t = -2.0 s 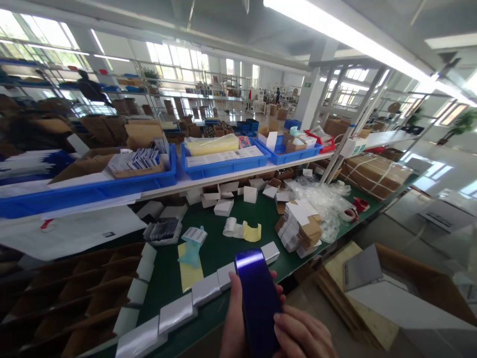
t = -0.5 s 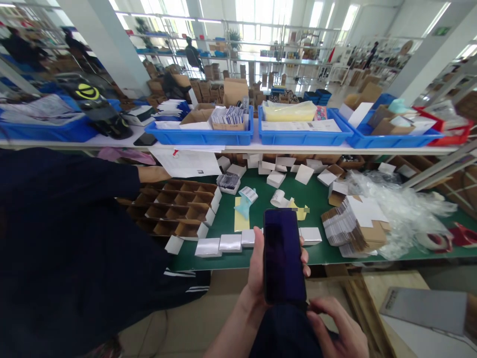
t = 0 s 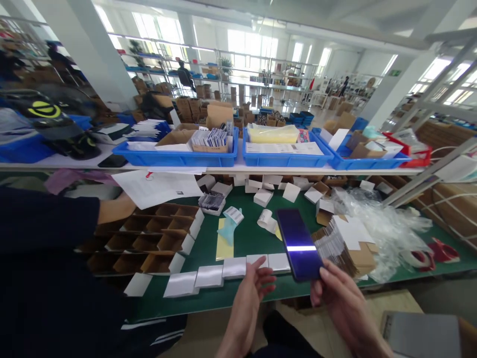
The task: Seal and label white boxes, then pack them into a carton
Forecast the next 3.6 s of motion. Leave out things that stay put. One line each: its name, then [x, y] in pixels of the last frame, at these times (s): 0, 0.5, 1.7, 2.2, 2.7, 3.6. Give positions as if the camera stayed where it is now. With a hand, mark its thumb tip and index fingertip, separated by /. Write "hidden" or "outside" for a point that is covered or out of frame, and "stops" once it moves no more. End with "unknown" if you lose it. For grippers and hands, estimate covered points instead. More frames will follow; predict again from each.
dark smartphone: [299, 245] [308, 152] hidden hidden hidden hidden
curled yellow backing sheet: [278, 232] [278, 232] [278, 232] [286, 227] [256, 277] outside
left hand: [250, 264]/[265, 259] [246, 297]/[250, 301] [251, 266]/[252, 251] [258, 264]/[252, 254] [258, 285]/[241, 279] outside
right hand: [322, 268]/[313, 267] [316, 153]/[317, 155] [307, 263]/[299, 249] [288, 227]/[289, 229] [258, 289]/[255, 292] outside

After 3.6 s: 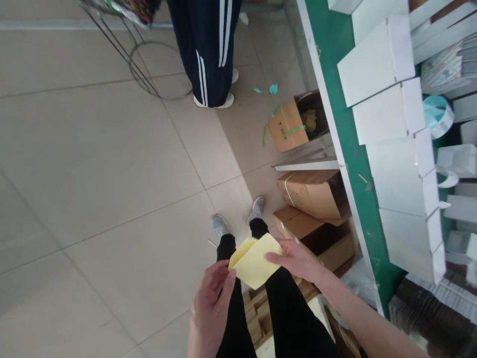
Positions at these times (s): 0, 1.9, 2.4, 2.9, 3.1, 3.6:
flat yellow sticker sheet: hidden [389, 142] [426, 124] outside outside hidden
right hand: [270, 251]/[264, 246] [417, 143]/[418, 149] [473, 110]/[455, 121] unknown

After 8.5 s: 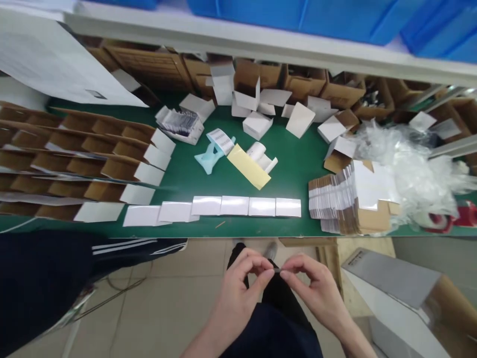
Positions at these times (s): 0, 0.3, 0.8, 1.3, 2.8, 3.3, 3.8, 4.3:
clear round seal sticker: [277, 270] [290, 243] [273, 228] [261, 217] stops
left hand: [270, 270]/[272, 273] [286, 247]/[287, 240] [262, 223]/[264, 215] [256, 219]/[259, 215] [254, 219]/[259, 216] [255, 220]/[258, 215] [258, 218]/[258, 215] [257, 217]/[263, 217]
right hand: [284, 273]/[284, 275] [312, 253]/[312, 254] [291, 229]/[291, 227] [267, 220]/[265, 212] [264, 219]/[263, 219] [264, 218]/[263, 218] stops

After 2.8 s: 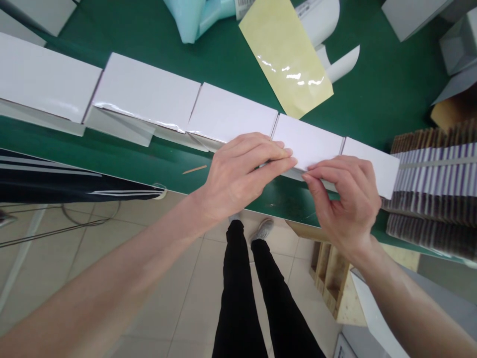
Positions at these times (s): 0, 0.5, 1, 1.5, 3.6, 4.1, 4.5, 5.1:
flat yellow sticker sheet: [285, 55] [285, 55] [285, 55] [285, 55] [285, 55] [285, 55] outside hidden
left hand: [283, 171]/[299, 167] [283, 174]/[296, 163] [292, 173]/[300, 163] [287, 171]/[309, 172] unknown
right hand: [309, 180]/[309, 177] [305, 179]/[310, 174] [311, 178]/[319, 172] [311, 178]/[322, 172] [332, 183]/[301, 161] [364, 74]/[356, 92] unknown

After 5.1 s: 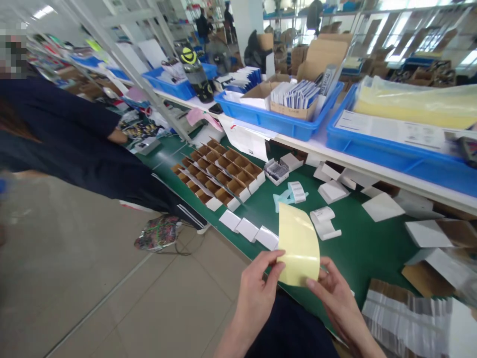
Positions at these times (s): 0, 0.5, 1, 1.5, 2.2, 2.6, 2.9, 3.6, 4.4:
flat yellow sticker sheet: [298, 246] [298, 259] [297, 259] [300, 268] [307, 280] [311, 270] [312, 275] [310, 217] [307, 225]
clear round seal sticker: hidden hidden hidden hidden hidden hidden [310, 317] [293, 312] [320, 356]
left hand: [282, 263]/[285, 254] [275, 286]/[285, 279] [276, 295]/[286, 289] [282, 307]/[294, 301] [293, 309]/[301, 303] [299, 317]/[309, 312] [298, 317]/[310, 314] [285, 322]/[292, 315] [314, 353]/[316, 353]
right hand: [311, 275]/[311, 260] [294, 279]/[291, 254] [294, 286]/[297, 258] [304, 290]/[317, 251] [319, 307]/[315, 284] [318, 320]/[314, 309] [320, 320]/[318, 304] [314, 234]/[313, 230] outside

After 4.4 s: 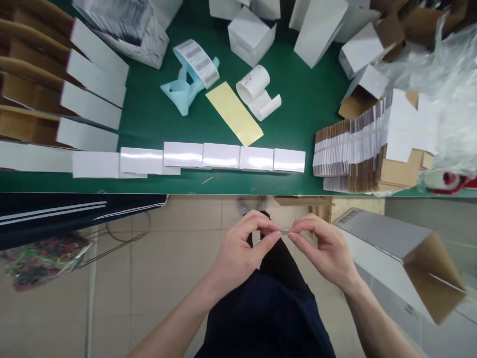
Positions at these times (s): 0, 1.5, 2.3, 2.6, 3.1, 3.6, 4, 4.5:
clear round seal sticker: [285, 232] [287, 170] [286, 171] [286, 171] stops
left hand: [277, 235]/[280, 232] [281, 172]/[285, 172] [280, 172]/[286, 172] [281, 173]/[286, 171] [286, 171]/[285, 170] [281, 172]/[288, 173] stops
right hand: [292, 236]/[292, 235] [292, 174]/[291, 174] [289, 172]/[291, 171] [289, 172]/[297, 168] [290, 173]/[298, 171] [290, 172]/[291, 172] stops

